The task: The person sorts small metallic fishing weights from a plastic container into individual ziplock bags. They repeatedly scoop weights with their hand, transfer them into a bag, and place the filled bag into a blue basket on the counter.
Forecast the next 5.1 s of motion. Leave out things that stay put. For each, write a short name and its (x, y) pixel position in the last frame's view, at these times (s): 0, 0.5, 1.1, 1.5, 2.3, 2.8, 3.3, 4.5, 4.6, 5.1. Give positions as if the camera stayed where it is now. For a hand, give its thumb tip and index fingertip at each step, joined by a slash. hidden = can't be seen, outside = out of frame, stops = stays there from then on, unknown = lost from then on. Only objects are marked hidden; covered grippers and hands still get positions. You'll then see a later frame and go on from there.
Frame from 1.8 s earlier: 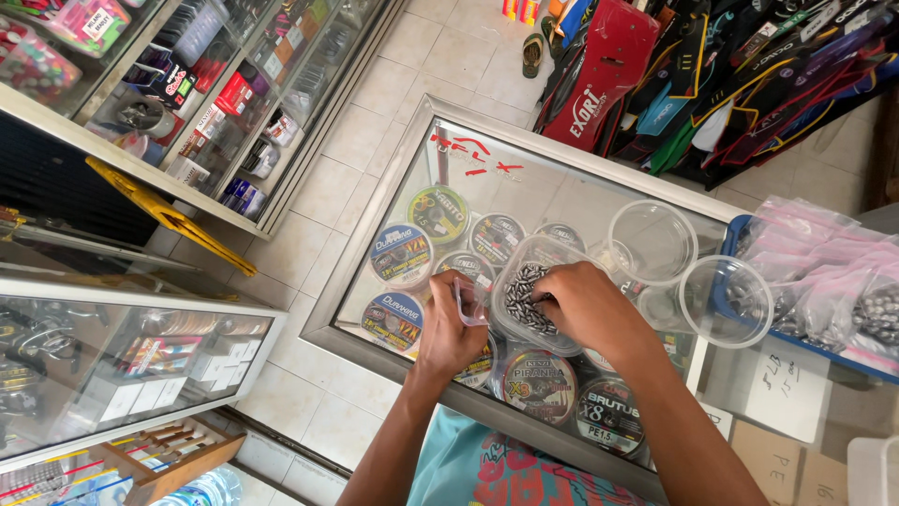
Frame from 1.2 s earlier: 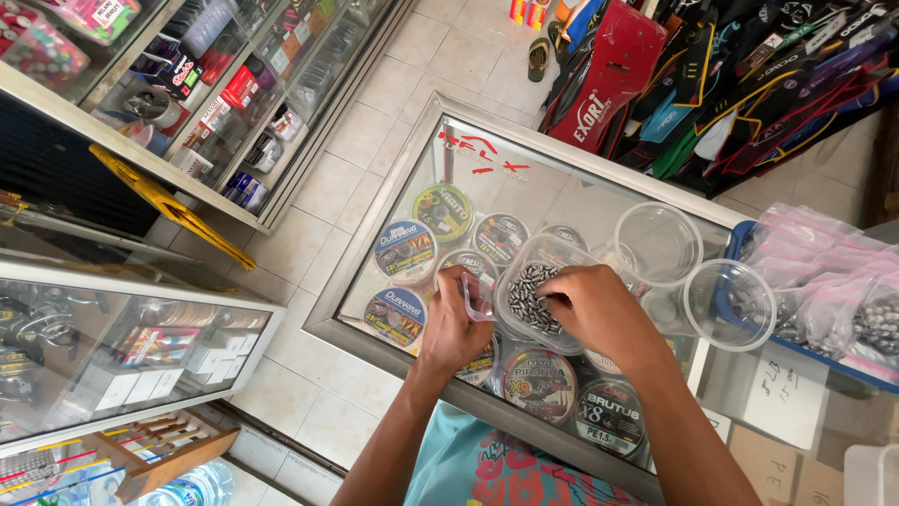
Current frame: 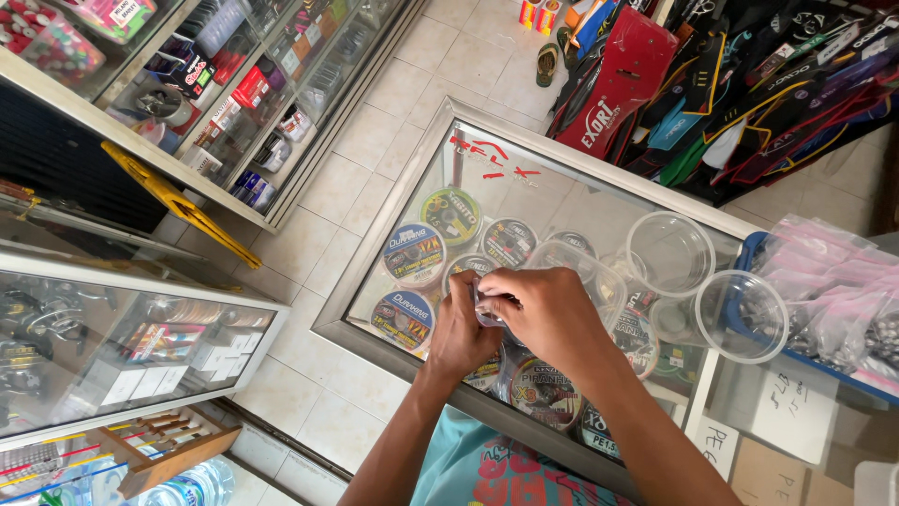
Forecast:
small clear ziplock bag: (487, 304) (487, 308) (489, 302) (489, 303) (488, 305) (529, 313) (528, 309) (512, 308) stops
left hand: (487, 313)/(477, 286) (488, 312)/(480, 286) (492, 310)/(481, 288) (492, 310)/(482, 287) (492, 308)/(481, 290) (535, 318)/(522, 289) (528, 315)/(519, 285) (514, 311)/(501, 287) stops
right hand: (489, 302)/(483, 294) (489, 305)/(471, 290) (556, 320)/(542, 303) (556, 323)/(551, 312) (559, 303)/(549, 306) (568, 325)/(553, 318) (567, 308)/(545, 302) (522, 307)/(500, 288) (531, 297)/(520, 281) (562, 284)/(538, 272)

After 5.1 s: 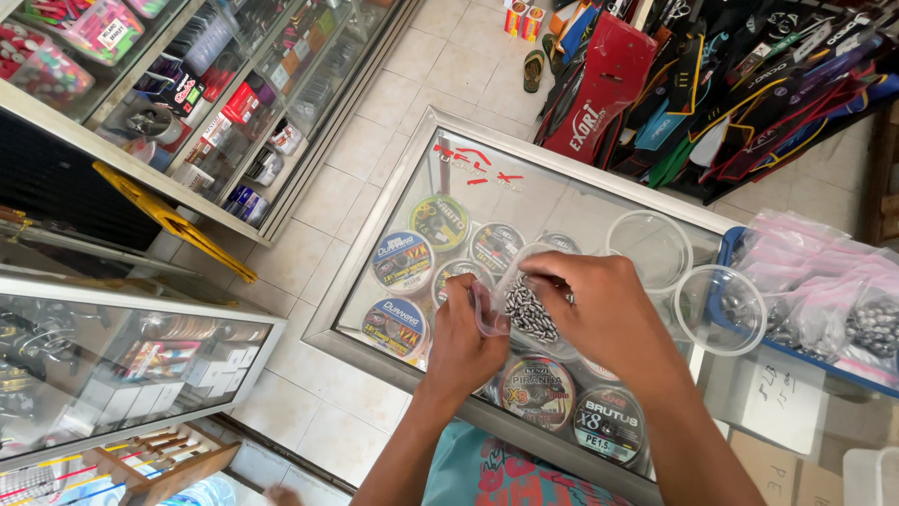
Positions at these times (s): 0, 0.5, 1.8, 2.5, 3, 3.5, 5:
small clear ziplock bag: (489, 311) (482, 315) (488, 314) (486, 310) (559, 313) (612, 340) (869, 301)
left hand: (493, 315)/(480, 290) (489, 322)/(476, 295) (490, 323)/(478, 296) (487, 316)/(471, 288) (586, 350)/(543, 285) (624, 375)/(612, 352) (885, 390)/(883, 357)
right hand: (540, 284)/(516, 273) (534, 325)/(527, 310) (531, 297)/(524, 289) (548, 289)/(532, 287) (582, 319)/(568, 270) (647, 305)/(631, 303) outside/(893, 313)

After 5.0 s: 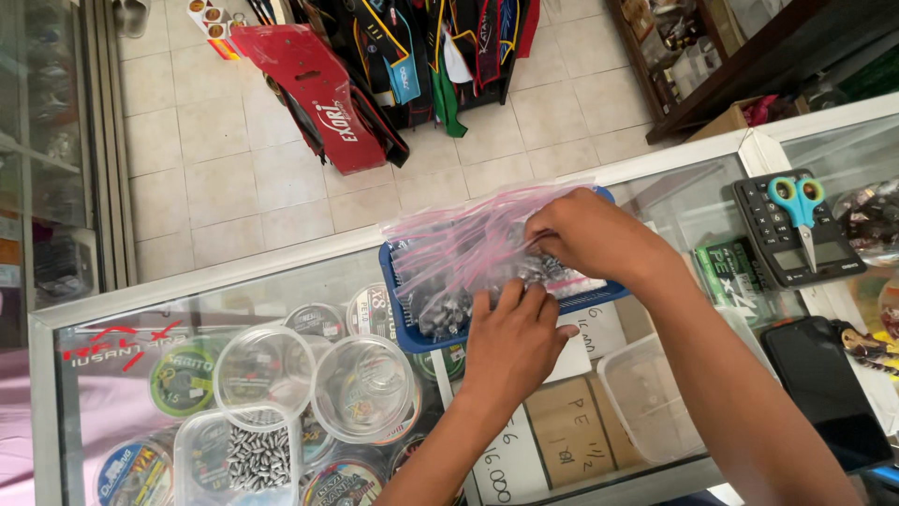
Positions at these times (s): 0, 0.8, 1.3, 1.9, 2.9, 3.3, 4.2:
left hand: (567, 331)/(549, 301) (556, 331)/(552, 270) (537, 319)/(543, 275) (519, 326)/(534, 284) outside outside outside
right hand: (542, 248)/(538, 252) (591, 292)/(579, 279) (581, 289)/(574, 288) (589, 292)/(570, 287) outside/(322, 488) outside outside

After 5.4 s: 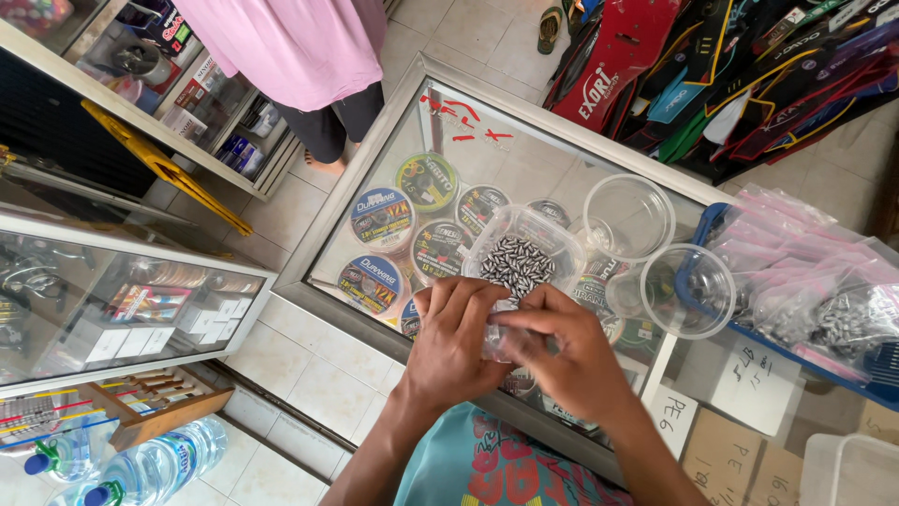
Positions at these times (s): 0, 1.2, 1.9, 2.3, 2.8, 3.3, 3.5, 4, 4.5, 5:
small clear ziplock bag: (506, 337) (455, 308) (461, 311) (461, 316) (481, 312) (495, 306) (500, 300) (518, 305) (534, 305) (534, 304)
left hand: (499, 341)/(504, 296) (490, 308)/(468, 277) (496, 311)/(471, 278) (497, 315)/(471, 280) (507, 311)/(487, 277) (517, 305)/(496, 268) (525, 304)/(504, 266) (543, 303)/(531, 265) (562, 300)/(545, 265) (558, 302)/(547, 266)
right hand: (503, 333)/(489, 318) (539, 331)/(527, 310) (529, 316)/(508, 275) (529, 304)/(517, 285) (540, 291)/(546, 303) (541, 302)/(517, 276) (533, 309)/(506, 286) (548, 308)/(516, 288) (557, 307)/(523, 288) (556, 301)/(521, 287)

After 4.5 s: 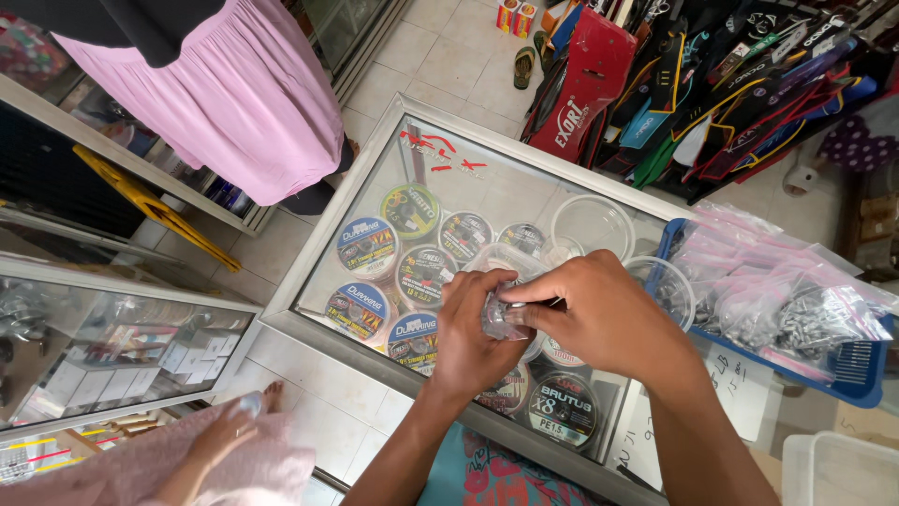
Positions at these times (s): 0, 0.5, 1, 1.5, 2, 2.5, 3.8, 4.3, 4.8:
right hand: (525, 314)/(493, 299) (523, 309)/(491, 298) (531, 311)/(500, 301) (528, 312)/(512, 318) (533, 309)/(517, 314) (522, 299)/(508, 300) (507, 296)/(493, 292) (517, 300)/(506, 299) (510, 292)/(497, 283)

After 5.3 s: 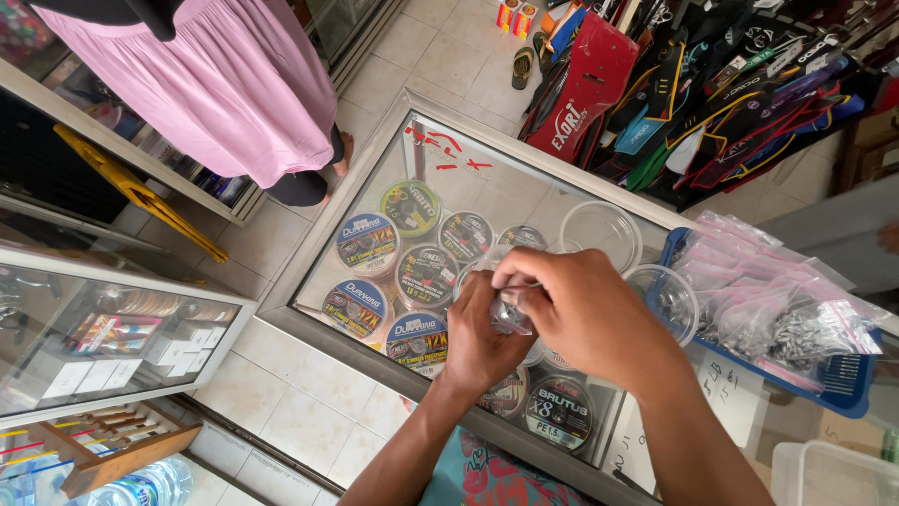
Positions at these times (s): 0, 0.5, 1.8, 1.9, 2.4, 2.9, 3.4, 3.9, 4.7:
small clear ziplock bag: (511, 313) (433, 298) (473, 312) (479, 309) stops
left hand: (528, 305)/(512, 290) (469, 290)/(442, 259) (493, 307)/(480, 278) (494, 306)/(485, 276) stops
right hand: (519, 292)/(501, 288) (528, 321)/(492, 301) (522, 301)/(512, 298) (529, 301)/(513, 301) (514, 309)/(486, 296) (504, 308)/(477, 289) (513, 307)/(485, 293) (509, 310)/(482, 296) (510, 314)/(481, 296)

